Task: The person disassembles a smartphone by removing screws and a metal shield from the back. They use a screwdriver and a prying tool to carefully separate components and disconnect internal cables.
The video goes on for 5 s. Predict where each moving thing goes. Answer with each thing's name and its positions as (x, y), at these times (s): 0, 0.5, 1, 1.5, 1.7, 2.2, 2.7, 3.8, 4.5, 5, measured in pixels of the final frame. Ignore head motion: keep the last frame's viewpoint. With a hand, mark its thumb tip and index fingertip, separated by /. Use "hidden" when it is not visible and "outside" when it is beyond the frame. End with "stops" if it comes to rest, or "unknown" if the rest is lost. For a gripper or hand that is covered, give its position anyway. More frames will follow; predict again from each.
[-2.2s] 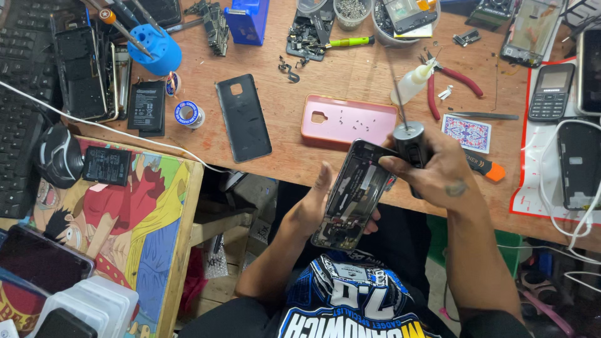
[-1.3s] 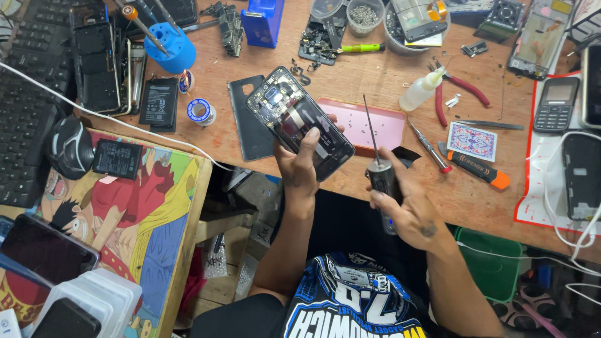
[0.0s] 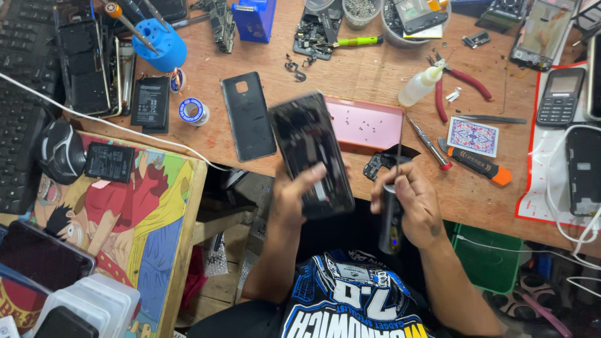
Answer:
opened smartphone with exposed internals: (312, 156) (357, 205) (361, 213) (353, 211) (354, 194) (326, 160) (289, 126) (300, 131) (309, 136) (312, 140)
dark cylindrical electric tool with long metal rod: (392, 214) hidden hidden hidden (386, 187) (381, 158) (389, 210) (381, 207) (377, 200) (374, 195)
left hand: (320, 169)/(331, 148) (352, 216)/(367, 204) (361, 224)/(374, 212) (353, 223)/(367, 213) (351, 208)/(366, 189) (334, 170)/(347, 158) (314, 127)/(313, 114) (323, 137)/(315, 118) (332, 144)/(326, 121) (335, 149)/(329, 128)
right hand: (404, 177)/(386, 177) (369, 147)/(356, 135) (390, 107)/(381, 108) (409, 113)/(371, 109) (371, 159)/(353, 146) (383, 153)/(378, 127) (380, 206)/(376, 176) (370, 211)/(372, 171) (367, 204)/(370, 165) (364, 198)/(370, 158)

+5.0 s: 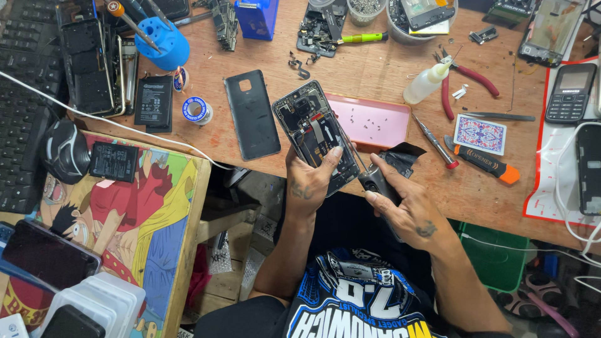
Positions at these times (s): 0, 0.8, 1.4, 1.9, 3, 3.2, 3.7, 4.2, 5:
opened smartphone with exposed internals: (316, 139) (319, 144) (319, 143) (315, 144) (293, 140) (289, 139) (285, 140) (281, 139) (279, 138)
dark cylindrical electric tool with long metal rod: (379, 193) (377, 191) (378, 202) (379, 211) (383, 226) (384, 227) (384, 230) (381, 234) (376, 245)
left hand: (339, 147)/(334, 126) (341, 152)/(338, 134) (341, 152)/(335, 127) (339, 148)/(332, 125) (319, 144)/(311, 126) (315, 144)/(302, 124) (311, 144)/(301, 125) (306, 141)/(297, 124) (305, 137)/(294, 121)
right hand: (369, 197)/(375, 156) (366, 194)/(373, 155) (367, 206)/(374, 165) (368, 213)/(376, 172) (375, 227)/(378, 187) (375, 230)/(379, 190) (376, 234)/(379, 193) (373, 240)/(375, 199) (366, 252)/(366, 208)

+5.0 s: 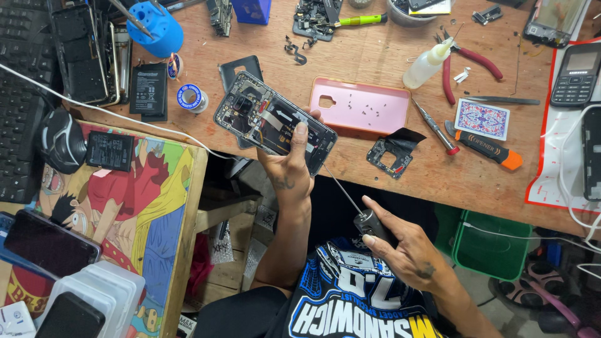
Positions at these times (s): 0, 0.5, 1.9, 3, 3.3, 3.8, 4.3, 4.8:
opened smartphone with exposed internals: (275, 126) (269, 157) (275, 158) (306, 154) (310, 155) (314, 155) (317, 156) (321, 159)
dark cylindrical electric tool with long metal rod: (375, 233) (368, 225) (367, 210) (382, 198) (382, 198) (385, 202) stops
left hand: (302, 124)/(290, 108) (296, 137)/(274, 123) (300, 141)/(289, 124) (325, 162)/(326, 136) (329, 165)/(331, 139) (329, 169)/(336, 141) (333, 170)/(337, 141) (337, 174)/(346, 147)
right hand: (365, 240)/(365, 196) (359, 229)/(366, 188) (358, 212)/(364, 172) (372, 207)/(373, 161) (374, 209)/(374, 162) (375, 211)/(379, 164) stops

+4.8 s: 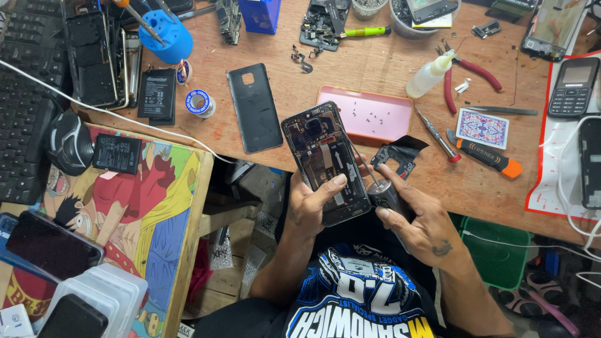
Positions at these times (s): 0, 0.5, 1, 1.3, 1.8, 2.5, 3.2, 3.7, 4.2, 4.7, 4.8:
opened smartphone with exposed internals: (326, 164) (325, 166) (328, 167) (326, 181) (335, 197) (313, 159) (279, 150) (275, 150) (279, 155) (273, 158) (274, 160)
dark cylindrical electric tool with long metal rod: (390, 206) (389, 206) (389, 204) (403, 199) (404, 170) (387, 165) (389, 203) (384, 218) (389, 213) (388, 226) (385, 226)
left hand: (341, 179)/(350, 153) (341, 180)/(349, 154) (342, 181)/(351, 157) (343, 203)/(358, 178) (323, 203)/(350, 177) (350, 203)/(335, 152) (317, 145)/(284, 106) (312, 143)/(280, 105) (313, 151)/(282, 112) (314, 144)/(278, 110) (314, 145)/(277, 110)
right hand: (381, 213)/(383, 167) (380, 213)/(384, 166) (380, 210)/(383, 165) (392, 199)/(398, 157) (386, 167)/(394, 135) (381, 147)/(381, 132) (373, 207)/(380, 160) (370, 228)/(370, 180) (374, 221)/(375, 178) (376, 237)/(371, 188) (373, 239)/(369, 189)

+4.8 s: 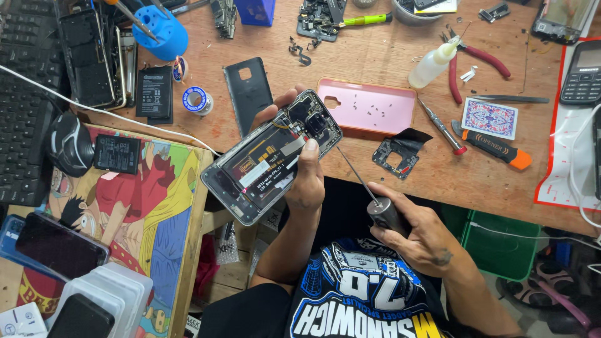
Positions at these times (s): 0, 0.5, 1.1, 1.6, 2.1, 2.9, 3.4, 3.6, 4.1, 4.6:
opened smartphone with exposed internals: (272, 158) (279, 164) (292, 172) (286, 172) (290, 175) (288, 175) (325, 187) (345, 200) (347, 218) (346, 223)
dark cylindrical electric tool with long metal rod: (389, 222) (389, 222) (391, 220) (387, 214) (387, 210) (406, 211) (398, 188) (395, 179) (394, 183) (389, 186)
left hand: (313, 141)/(274, 106) (318, 147)/(287, 118) (327, 151)/(304, 127) (326, 162)/(296, 128) (332, 168)/(304, 133) (328, 176)/(301, 128) (325, 199)/(356, 177) (347, 211)/(379, 200) (355, 241)/(380, 215) (354, 242)/(374, 199)
right hand: (377, 234)/(371, 184) (377, 235)/(371, 186) (377, 227)/(375, 182) (372, 223)/(372, 175) (371, 218)/(373, 167) (386, 212)/(391, 165) (417, 160)/(392, 147) (422, 152)/(392, 139) (449, 96)/(425, 85) (446, 83)/(429, 90)

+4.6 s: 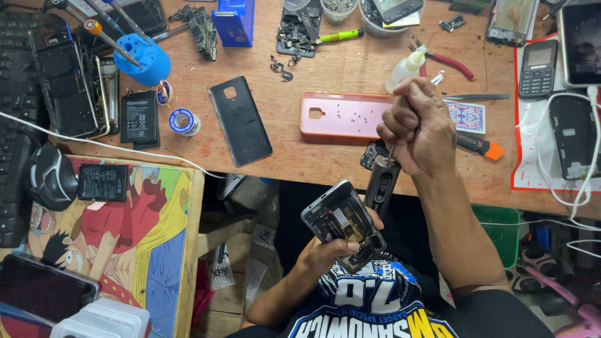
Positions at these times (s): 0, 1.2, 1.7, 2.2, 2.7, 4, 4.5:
opened smartphone with exposed internals: (344, 227) (326, 231) (309, 212) (302, 177) (274, 153) (349, 181) (352, 180)
dark cylindrical electric tool with long metal rod: (381, 186) (374, 188) (350, 144) outside (257, 4) (272, 19) (272, 19)
left hand: (354, 245)/(367, 202) (337, 250)/(351, 204) (319, 230)/(338, 201) (312, 184)/(315, 153) (287, 149)/(273, 122) (316, 181)/(363, 166) (317, 175)/(361, 164)
right hand: (420, 86)/(406, 93) (443, 107)/(426, 101) (346, 151)/(346, 116) outside (245, 4)/outside (361, 133)/(348, 127) (361, 162)/(355, 152)

